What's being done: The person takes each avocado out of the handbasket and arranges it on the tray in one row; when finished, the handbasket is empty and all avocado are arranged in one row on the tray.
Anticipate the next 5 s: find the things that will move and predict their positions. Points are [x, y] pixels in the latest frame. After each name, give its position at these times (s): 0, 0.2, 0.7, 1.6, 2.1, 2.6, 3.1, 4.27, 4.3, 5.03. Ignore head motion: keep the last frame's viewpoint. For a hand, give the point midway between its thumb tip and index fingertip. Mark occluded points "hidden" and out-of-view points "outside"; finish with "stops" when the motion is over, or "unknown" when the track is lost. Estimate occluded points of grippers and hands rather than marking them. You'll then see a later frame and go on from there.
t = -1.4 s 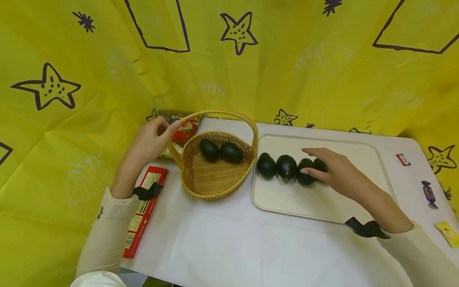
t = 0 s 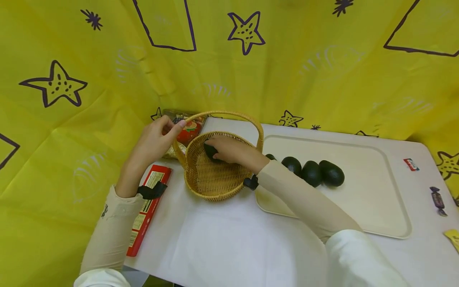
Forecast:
dark green avocado: [211, 151] [211, 151] [211, 153] [211, 153] [209, 153] [206, 151] [218, 157] [367, 173] [367, 174] [359, 177]
right hand: [212, 150] [214, 152] [214, 153] [214, 151] [212, 153] [209, 149] [225, 158] [377, 176] [378, 176] [366, 176]

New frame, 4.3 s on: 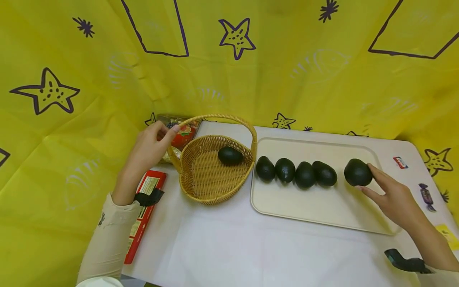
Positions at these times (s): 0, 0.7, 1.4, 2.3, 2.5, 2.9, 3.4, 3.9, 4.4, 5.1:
dark green avocado: [358, 173] [350, 176] [348, 176] [354, 178] [355, 179] [349, 177] stops
right hand: [368, 175] [357, 175] [353, 176] [359, 178] [361, 180] [354, 179] [354, 179] [348, 169] [280, 170] [216, 161]

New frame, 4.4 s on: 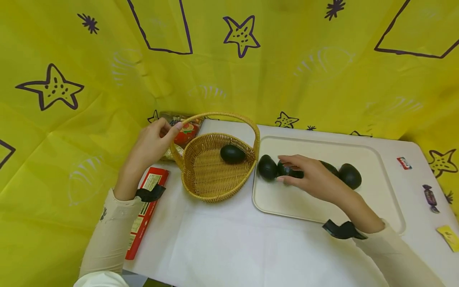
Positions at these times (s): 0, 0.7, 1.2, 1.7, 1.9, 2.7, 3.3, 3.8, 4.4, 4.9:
dark green avocado: [233, 154] [233, 154] [227, 150] [222, 147] [210, 155] [212, 156] [210, 155] [206, 155] stops
right hand: [282, 169] [219, 159] [222, 159] [212, 157] [212, 153] [222, 156] [215, 155] [211, 153] [207, 154] [209, 156]

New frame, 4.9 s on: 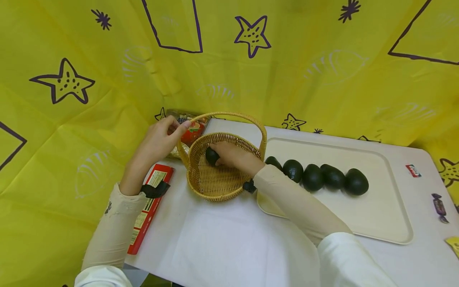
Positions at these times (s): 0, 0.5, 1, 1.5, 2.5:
dark green avocado: [212, 155] [215, 154] [238, 162] [309, 165] [387, 184]
right hand: [214, 155] [218, 154] [244, 162] [316, 168] [396, 185]

